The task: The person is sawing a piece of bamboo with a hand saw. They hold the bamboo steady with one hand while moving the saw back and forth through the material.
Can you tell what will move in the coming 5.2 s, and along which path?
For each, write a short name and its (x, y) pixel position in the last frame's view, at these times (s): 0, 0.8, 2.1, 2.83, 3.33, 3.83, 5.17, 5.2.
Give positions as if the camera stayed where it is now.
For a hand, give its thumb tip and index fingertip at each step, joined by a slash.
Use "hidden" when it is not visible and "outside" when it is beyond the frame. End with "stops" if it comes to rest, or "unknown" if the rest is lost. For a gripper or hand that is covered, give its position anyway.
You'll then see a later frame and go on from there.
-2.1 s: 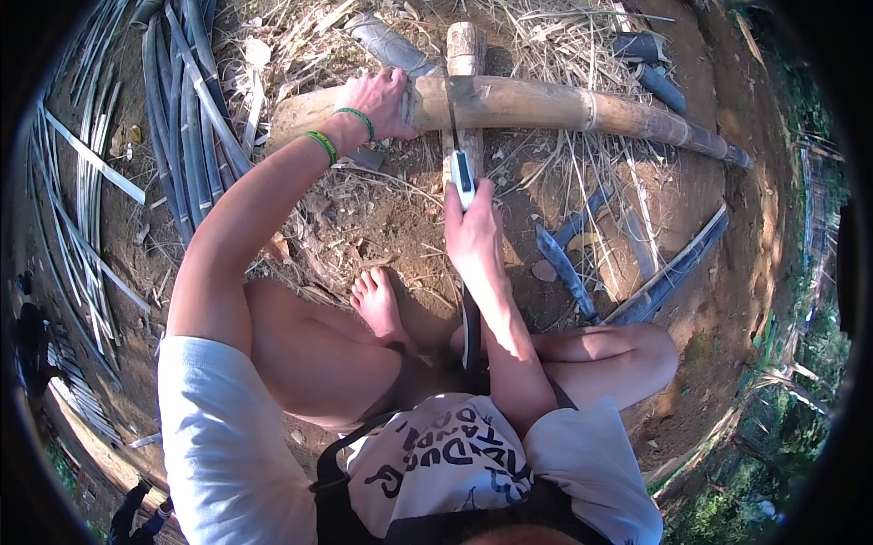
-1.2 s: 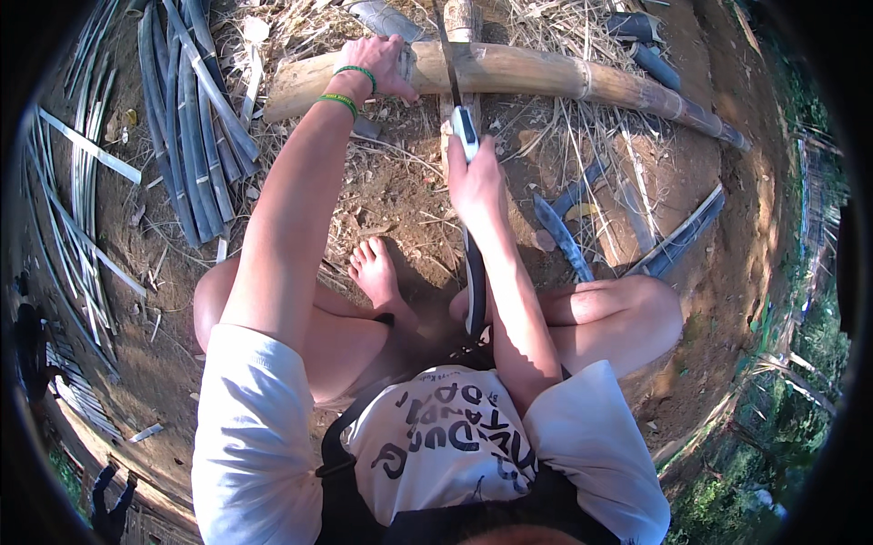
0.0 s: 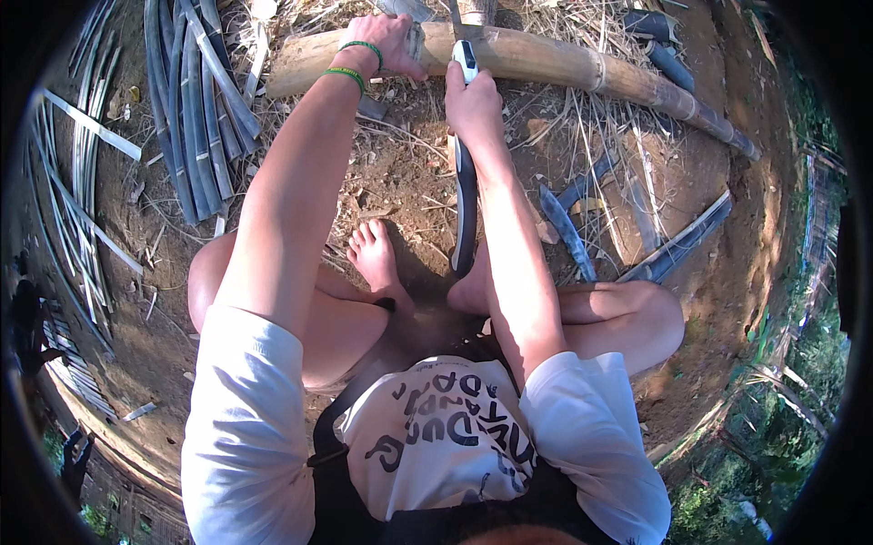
hand saw with white and black handle: (467, 63) (464, 74) (467, 82) (473, 185) (462, 152) (459, 97) (464, 103) (467, 68)
thick tan bamboo pole: (524, 56) (525, 54) (526, 53) (506, 53) (499, 46) (515, 50) (518, 51) (533, 56)
left hand: (419, 79)/(400, 26) (420, 77)/(398, 26) (422, 76)/(398, 24) (401, 78)/(382, 28) (403, 77)/(380, 28) (409, 69)/(390, 22) (417, 74)/(396, 24) (426, 70)/(407, 20)
right hand: (452, 71)/(466, 87) (452, 81)/(464, 95) (456, 87)/(462, 106) (454, 167)/(464, 168) (452, 155)/(461, 163) (449, 109)/(457, 127) (451, 104)/(460, 122) (455, 76)/(462, 97)

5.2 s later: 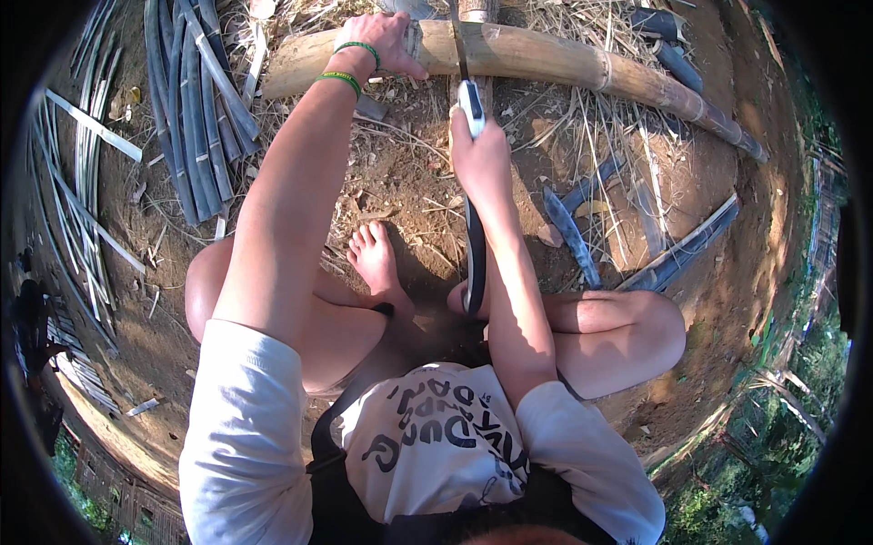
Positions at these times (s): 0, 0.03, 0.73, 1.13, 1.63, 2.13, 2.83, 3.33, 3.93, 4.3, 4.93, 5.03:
hand saw with white and black handle: (472, 106) (476, 70) (474, 186) (471, 183) (471, 179) (471, 136) (463, 57) (437, 45) (441, 50) (459, 74) (452, 77) (453, 80)
left hand: (425, 75)/(405, 25) (434, 72)/(416, 21) (407, 76)/(388, 26) (408, 74)/(387, 25) (409, 81)/(388, 33) (419, 74)/(397, 25) (424, 75)/(397, 31) (373, 80)/outside (363, 68)/outside (403, 91)/(395, 31) (412, 85)/(398, 33) (412, 88)/(398, 38)
right hand: (459, 108)/(467, 126) (463, 78)/(470, 100) (459, 179)/(466, 183) (456, 173)/(463, 179) (455, 186)/(471, 187) (456, 142)/(464, 153) (449, 59)/(458, 83) (424, 49)/(425, 71) (430, 54)/(432, 77) (445, 74)/(452, 89) (442, 76)/(457, 85) (442, 77)/(458, 84)

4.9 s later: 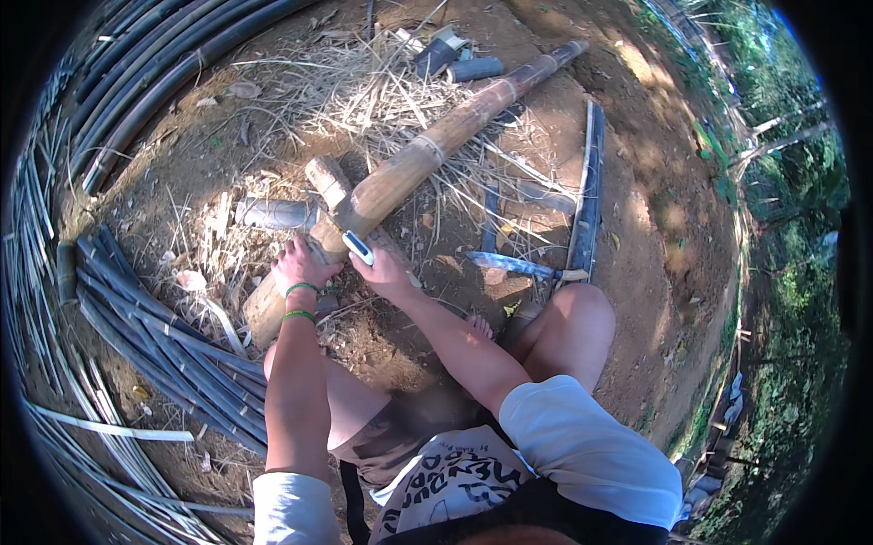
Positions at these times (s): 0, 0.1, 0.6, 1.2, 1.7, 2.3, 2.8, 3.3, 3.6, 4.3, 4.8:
hand saw with white and black handle: (357, 248) (360, 250) (353, 248) (364, 243) (358, 241) (367, 248) (361, 242) (356, 238) (409, 283) (396, 279) (405, 287)
left hand: (338, 270)/(299, 240) (340, 273)/(302, 244) (334, 272)/(291, 239) (339, 267)/(297, 234) (274, 354)/(273, 360) (393, 417)/(384, 421) (300, 379)/(293, 395) (345, 256)/(298, 229) (346, 257)/(301, 231) (342, 256)/(299, 229) (334, 255)/(293, 226)
right hand: (352, 254)/(364, 249) (354, 255)/(364, 247) (346, 254)/(356, 256) (365, 260)/(369, 241) (358, 255)/(364, 244) (364, 262)/(369, 259) (362, 256)/(370, 248) (356, 253)/(369, 244) (407, 298)/(415, 288) (394, 295)/(403, 284) (402, 301)/(412, 295)

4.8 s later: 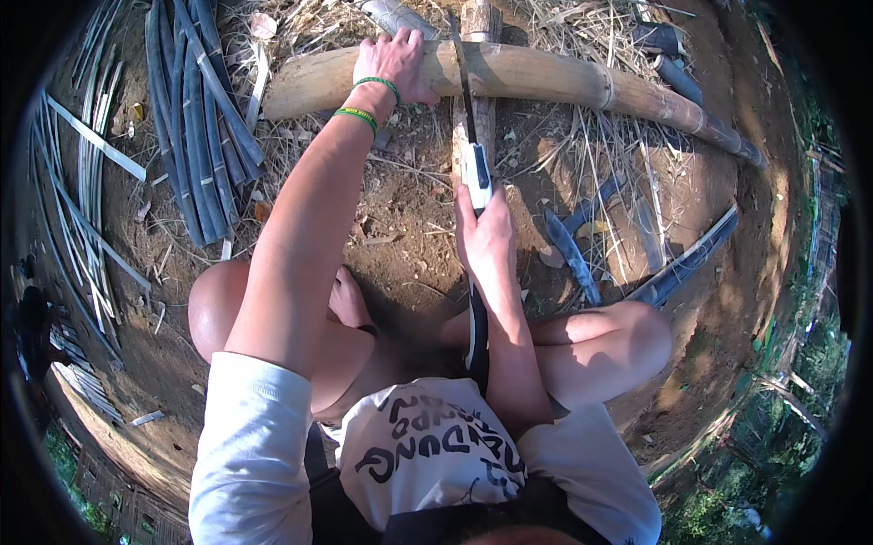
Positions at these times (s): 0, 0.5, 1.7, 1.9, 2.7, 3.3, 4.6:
hand saw with white and black handle: (479, 174) (479, 156) (488, 187) (485, 87) (485, 151) (482, 93) (469, 91)
thick tan bamboo pole: (529, 74) (526, 72) (537, 75) (548, 80) (531, 69) (537, 76) (545, 71)
left hand: (429, 94)/(412, 36) (430, 97)/(414, 38) (437, 98)/(421, 41) (451, 95)/(435, 39) (436, 87)/(420, 29) (444, 96)/(428, 42) (434, 97)/(417, 34)
right hand: (464, 185)/(477, 191) (463, 170)/(472, 177) (473, 195)/(483, 195) (472, 99)/(484, 117) (467, 162)/(477, 167) (467, 104)/(478, 114) (458, 107)/(466, 118)

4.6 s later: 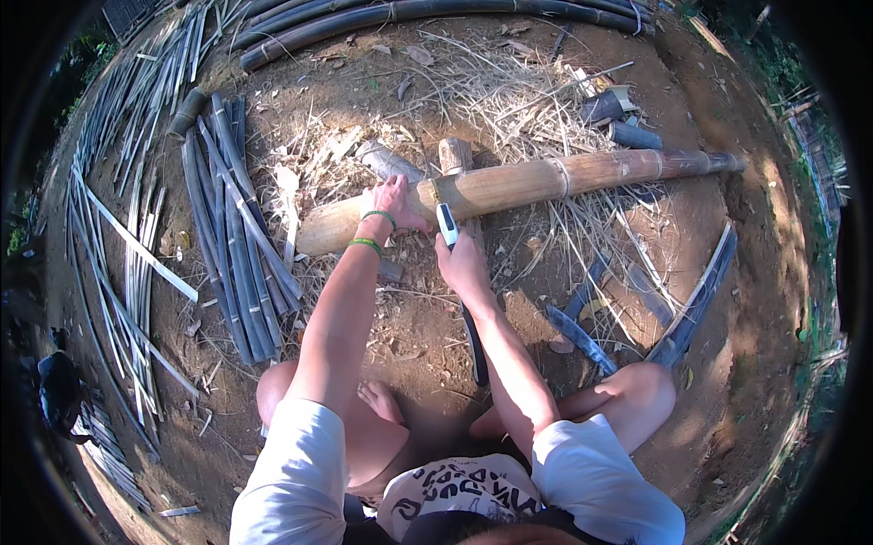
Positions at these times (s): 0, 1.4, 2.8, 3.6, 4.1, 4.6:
hand saw with white and black handle: (447, 223) (452, 252) (455, 279) (451, 227) (448, 220) (442, 244)
right hand: (442, 239)/(451, 246) (447, 267)/(454, 272) (445, 295)/(454, 297) (440, 237)/(452, 245) (441, 232)/(451, 240) (433, 258)/(443, 268)

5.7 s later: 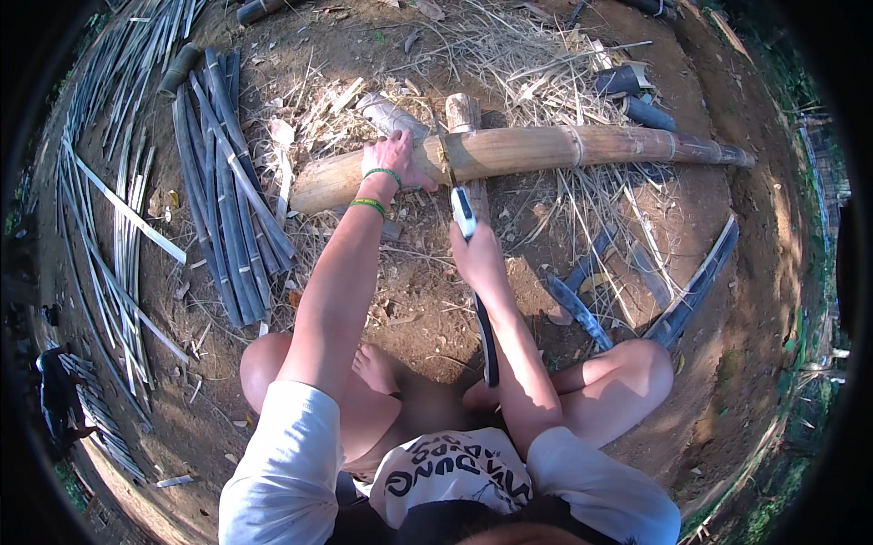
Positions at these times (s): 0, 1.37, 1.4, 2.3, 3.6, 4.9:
hand saw with white and black handle: (464, 211) (458, 169) (464, 167) (460, 203) (465, 231) (458, 205)
thick tan bamboo pole: (513, 150) (522, 158) (527, 161) (514, 153) (510, 145) (506, 145)
right hand: (453, 233)/(463, 241) (451, 185)/(463, 194) (450, 194)/(462, 202) (454, 224)/(465, 233) (459, 245)/(467, 248) (451, 221)/(464, 223)

